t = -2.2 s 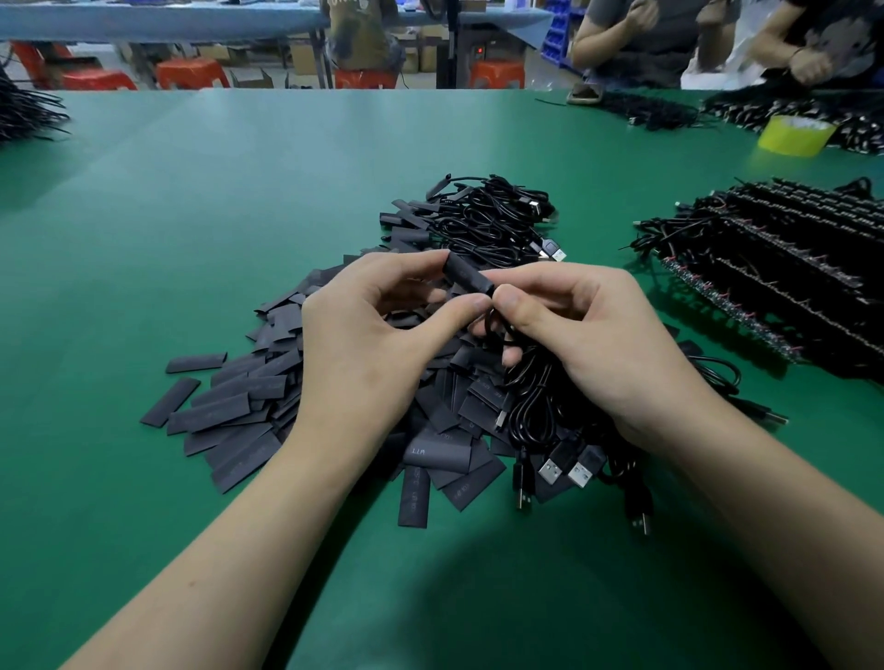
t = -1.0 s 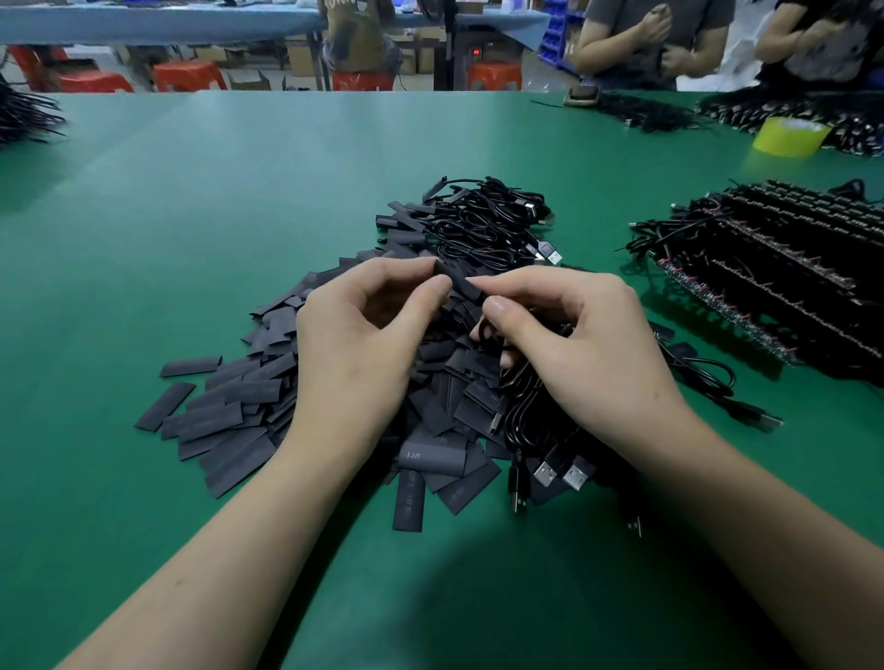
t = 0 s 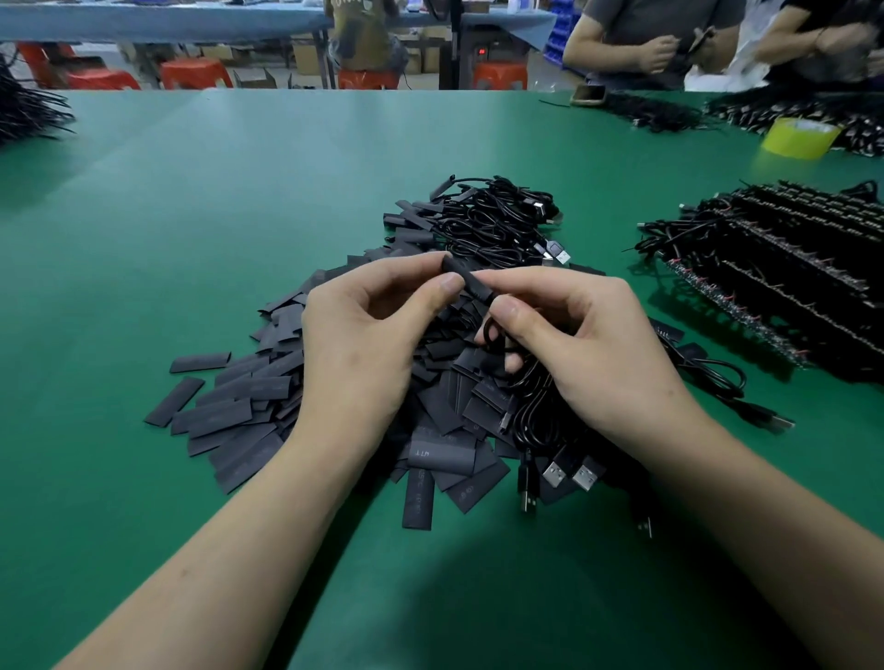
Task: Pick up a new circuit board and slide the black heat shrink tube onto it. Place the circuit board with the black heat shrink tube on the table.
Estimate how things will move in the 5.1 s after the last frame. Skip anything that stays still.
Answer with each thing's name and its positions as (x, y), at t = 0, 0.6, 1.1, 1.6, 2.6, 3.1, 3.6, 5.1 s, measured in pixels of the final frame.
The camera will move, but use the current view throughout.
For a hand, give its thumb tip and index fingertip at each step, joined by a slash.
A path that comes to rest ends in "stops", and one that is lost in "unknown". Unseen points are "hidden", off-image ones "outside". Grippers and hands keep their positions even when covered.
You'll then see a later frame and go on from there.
circuit board with USB cable: (493, 301) (503, 295) (502, 295) (530, 200) hidden hidden hidden hidden
black heat shrink tube: (470, 279) (475, 277) (473, 275) (493, 174) hidden hidden hidden hidden
circuit board strip with USB cables: (564, 414) (564, 414) (564, 414) (564, 414) (584, 386) (589, 376) (576, 365) (587, 397)
left hand: (449, 281)/(445, 260) (440, 277)/(446, 266) (451, 279)/(450, 262) (427, 261)/(416, 238) (465, 286)/(477, 284) (473, 292)/(483, 291) (489, 307)/(496, 295) (486, 303)/(489, 304)
right hand: (494, 302)/(470, 278) (503, 298)/(477, 279) (504, 296)/(478, 279) (542, 242)/(545, 252) (562, 313)/(585, 320) (591, 293)/(605, 285) (572, 267)/(585, 203) (603, 286)/(587, 293)

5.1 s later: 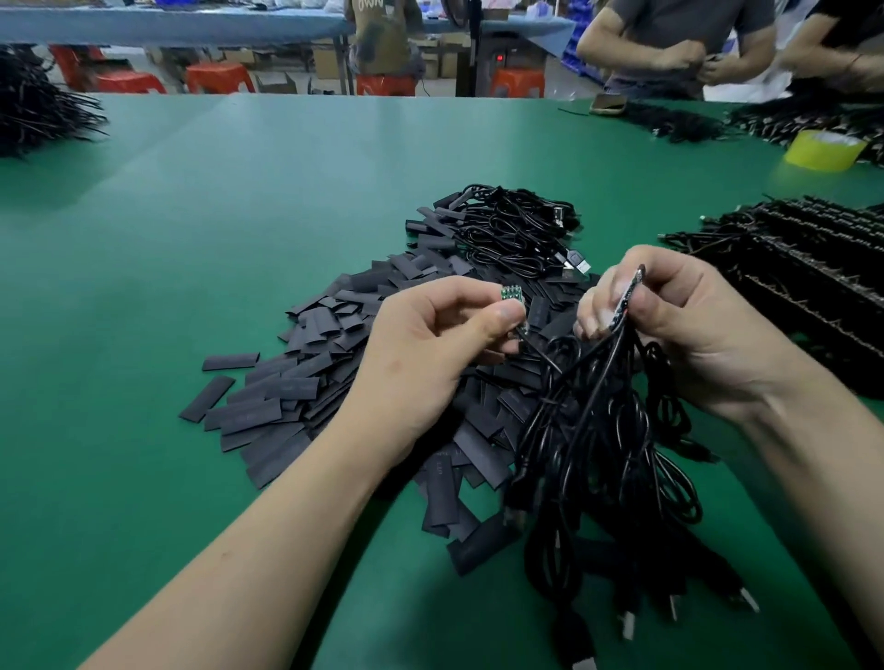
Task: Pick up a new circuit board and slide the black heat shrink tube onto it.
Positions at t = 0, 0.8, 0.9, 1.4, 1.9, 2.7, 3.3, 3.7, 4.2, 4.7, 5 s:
circuit board strip with USB cables: (619, 407) (667, 383) (708, 369) (649, 458) stops
circuit board with USB cable: (514, 307) (522, 313) (512, 303) (501, 290) (556, 203) (517, 284) (530, 306) (526, 321) (520, 339) (519, 340) (524, 320)
black heat shrink tube: hidden hidden hidden hidden (484, 417) (484, 323) (491, 306) (487, 320) (492, 338) (496, 340) (487, 323)
left hand: (513, 311)/(515, 313) (519, 310)/(518, 318) (510, 297)/(510, 308) (502, 287)/(500, 286) (485, 430)/(498, 399) (499, 342)/(491, 306) (490, 318)/(489, 296) (489, 329)/(483, 305) (494, 344)/(492, 320) (505, 344)/(505, 321) (496, 334)/(500, 307)
right hand: (634, 299)/(615, 305) (760, 218)/(715, 232) (781, 195)/(724, 217) (540, 289)/(523, 303) (566, 224)/(566, 277) (504, 308)/(518, 335) (539, 300)/(562, 346) (534, 315)/(557, 357) (527, 336)/(548, 374) (526, 334)/(522, 342) (540, 321)/(537, 318)

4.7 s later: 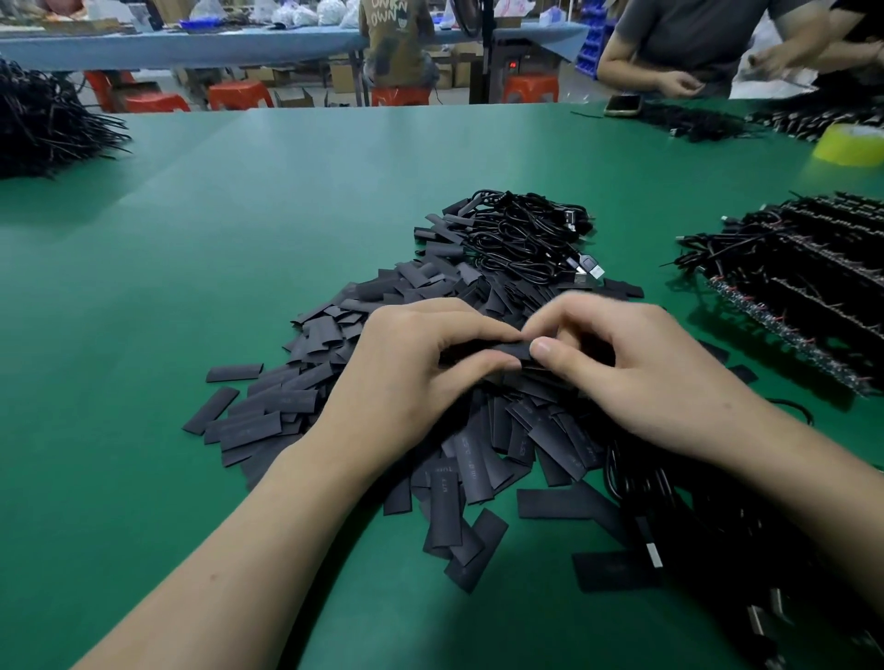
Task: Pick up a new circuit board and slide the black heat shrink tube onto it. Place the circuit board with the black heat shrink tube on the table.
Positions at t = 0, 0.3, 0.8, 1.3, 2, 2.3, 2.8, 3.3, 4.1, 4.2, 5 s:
circuit board strip with USB cables: (670, 483) (670, 483) (670, 483) (670, 483) (670, 483) (670, 483) (670, 483) (670, 483) (670, 483) (670, 483) (654, 441)
circuit board with USB cable: (525, 351) (530, 332) (531, 330) (529, 314) (535, 313) (536, 314) (550, 297) (560, 291) (512, 199) (521, 199) (521, 199)
black heat shrink tube: (503, 351) (493, 333) (493, 329) (498, 315) (506, 315) (508, 316) (516, 292) (527, 287) hidden hidden hidden
left hand: (512, 355)/(512, 331) (502, 344)/(507, 317) (504, 337)/(514, 315) (504, 325)/(509, 300) (508, 321)/(509, 294) (509, 322)/(511, 295) (489, 304)/(482, 283) (499, 308)/(497, 277) (508, 318)/(517, 310) (512, 321)/(522, 313) (560, 361)/(558, 367)
right hand: (533, 345)/(529, 353) (548, 331)/(545, 328) (551, 328)/(545, 324) (546, 328)/(551, 326) (544, 326)/(542, 315) (546, 325)/(543, 318) (565, 306)/(558, 301) (570, 296)/(566, 291) (515, 183)/(523, 175) (546, 241)/(554, 245) (563, 359)/(563, 338)

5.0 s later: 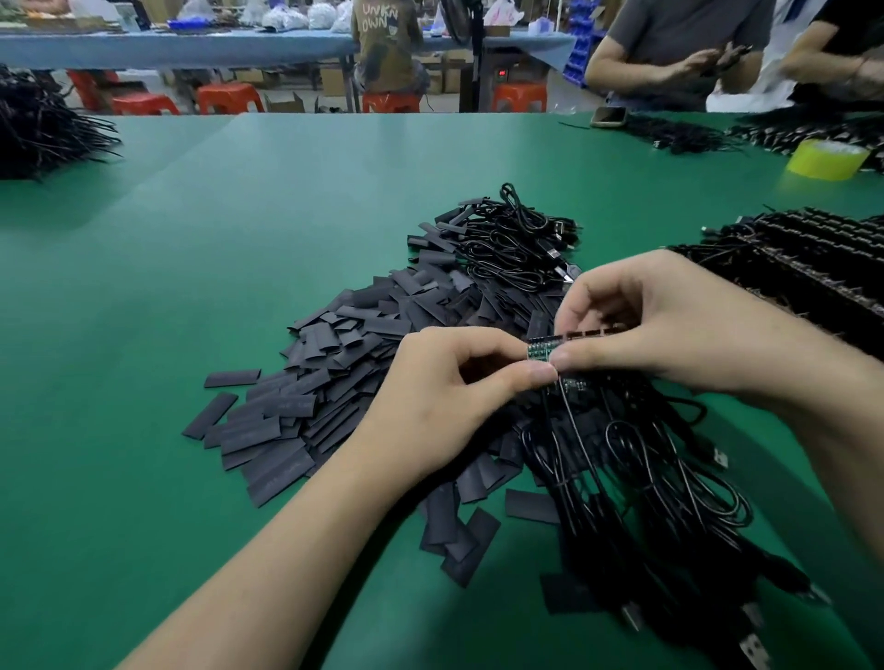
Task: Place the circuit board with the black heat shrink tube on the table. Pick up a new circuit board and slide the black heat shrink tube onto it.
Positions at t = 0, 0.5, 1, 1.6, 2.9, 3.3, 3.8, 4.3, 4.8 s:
circuit board strip with USB cables: (635, 442) (621, 435) (628, 446) (689, 484) stops
circuit board with USB cable: (540, 354) (530, 341) (531, 345) (530, 319) (566, 293) (572, 290) (541, 313) (534, 328) (540, 363)
black heat shrink tube: hidden hidden hidden hidden (523, 377) (528, 358) (488, 320) (493, 325) (513, 361)
left hand: (548, 367)/(547, 373) (535, 357)/(533, 362) (532, 354)/(536, 358) (542, 337)/(532, 333) (542, 351)/(525, 360) (557, 380)/(543, 347) (497, 331)/(494, 310) (503, 336)/(500, 313) (513, 368)/(516, 340)
right hand: (551, 365)/(551, 345) (546, 347)/(541, 347) (554, 347)/(544, 347) (533, 354)/(529, 366) (548, 319)/(552, 358) (551, 324)/(555, 352) (558, 312)/(562, 340) (548, 319)/(558, 356) (536, 348)/(547, 380)

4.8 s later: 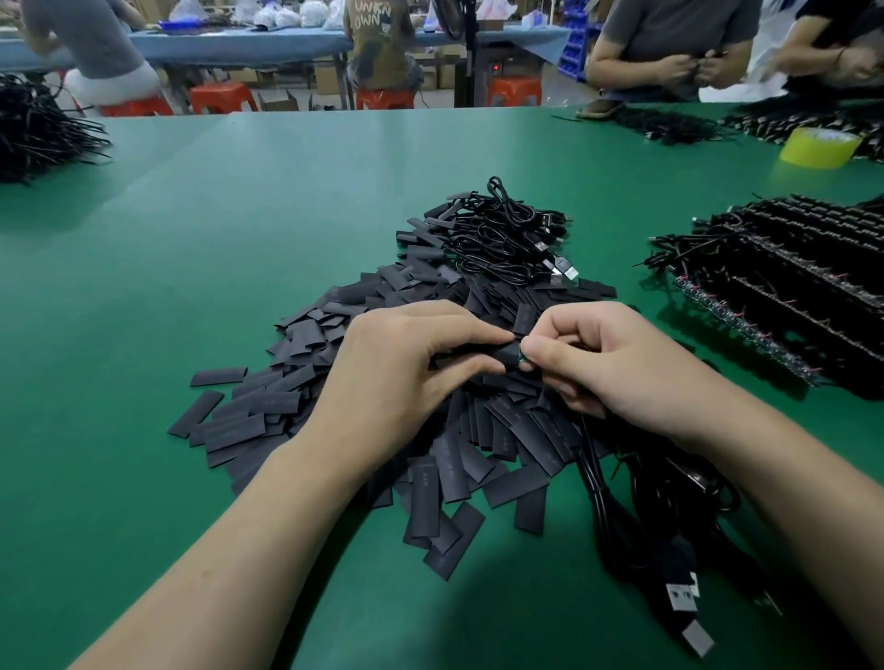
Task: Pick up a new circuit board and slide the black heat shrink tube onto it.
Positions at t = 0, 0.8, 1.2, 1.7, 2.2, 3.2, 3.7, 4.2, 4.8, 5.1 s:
circuit board with USB cable: (524, 355) (519, 343) (514, 324) (516, 334) (522, 331) (528, 318) (526, 322) (521, 316) (515, 321) (510, 331)
black heat shrink tube: (497, 354) (493, 343) (490, 325) (491, 333) (497, 331) (495, 305) (498, 304) (494, 299) (496, 305) (495, 316)
left hand: (497, 361)/(500, 332) (497, 349)/(498, 326) (492, 335)/(487, 312) (493, 339)/(491, 316) (499, 338)/(494, 317) (486, 313)/(466, 285) (483, 313)/(472, 291) (464, 304)/(463, 284) (501, 327)/(485, 289) (498, 331)/(494, 308)
right hand: (520, 339)/(530, 371) (521, 347)/(531, 345) (529, 337)/(531, 329) (518, 344)/(523, 346) (523, 325)/(521, 343) (532, 314)/(531, 338) (529, 320)/(530, 341) (525, 314)/(513, 320) (521, 325)/(512, 329) (516, 335)/(508, 339)

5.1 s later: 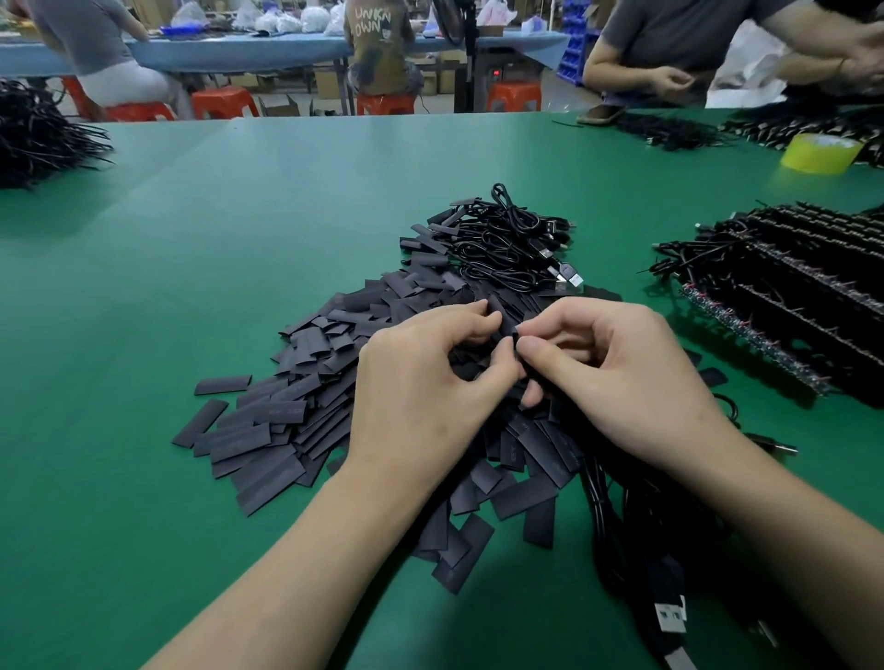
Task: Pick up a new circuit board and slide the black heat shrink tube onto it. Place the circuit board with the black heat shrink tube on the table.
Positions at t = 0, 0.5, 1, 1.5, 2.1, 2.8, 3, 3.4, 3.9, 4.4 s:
circuit board strip with USB cables: (670, 497) (670, 497) (670, 497) (670, 497) (670, 497) (670, 497) (628, 452) (633, 440) (596, 438) (590, 436)
circuit board with USB cable: (518, 341) (510, 347) (524, 332) (525, 340) (507, 315) (488, 233) (479, 239) stops
black heat shrink tube: (503, 326) (499, 337) (499, 316) (499, 323) (474, 296) (412, 214) stops
circuit board with USB cable: hidden hidden hidden hidden hidden hidden hidden (579, 356) (518, 352) (514, 360)
left hand: (506, 341)/(501, 318) (503, 338)/(491, 351) (480, 313)/(476, 297) (475, 316)/(475, 318) (446, 293)/(446, 280) (483, 323)/(496, 340) (482, 316)/(504, 352) (502, 339)/(524, 327) (516, 355)/(519, 355) (510, 362)/(516, 354)
right hand: (523, 345)/(515, 349) (514, 352)/(506, 358) (528, 332)/(519, 336) (529, 339)/(511, 331) (537, 345)/(525, 332) (504, 214)/(515, 222) (564, 371)/(591, 361) (578, 377)/(604, 342) (533, 349)/(533, 357) (526, 351)/(521, 360)

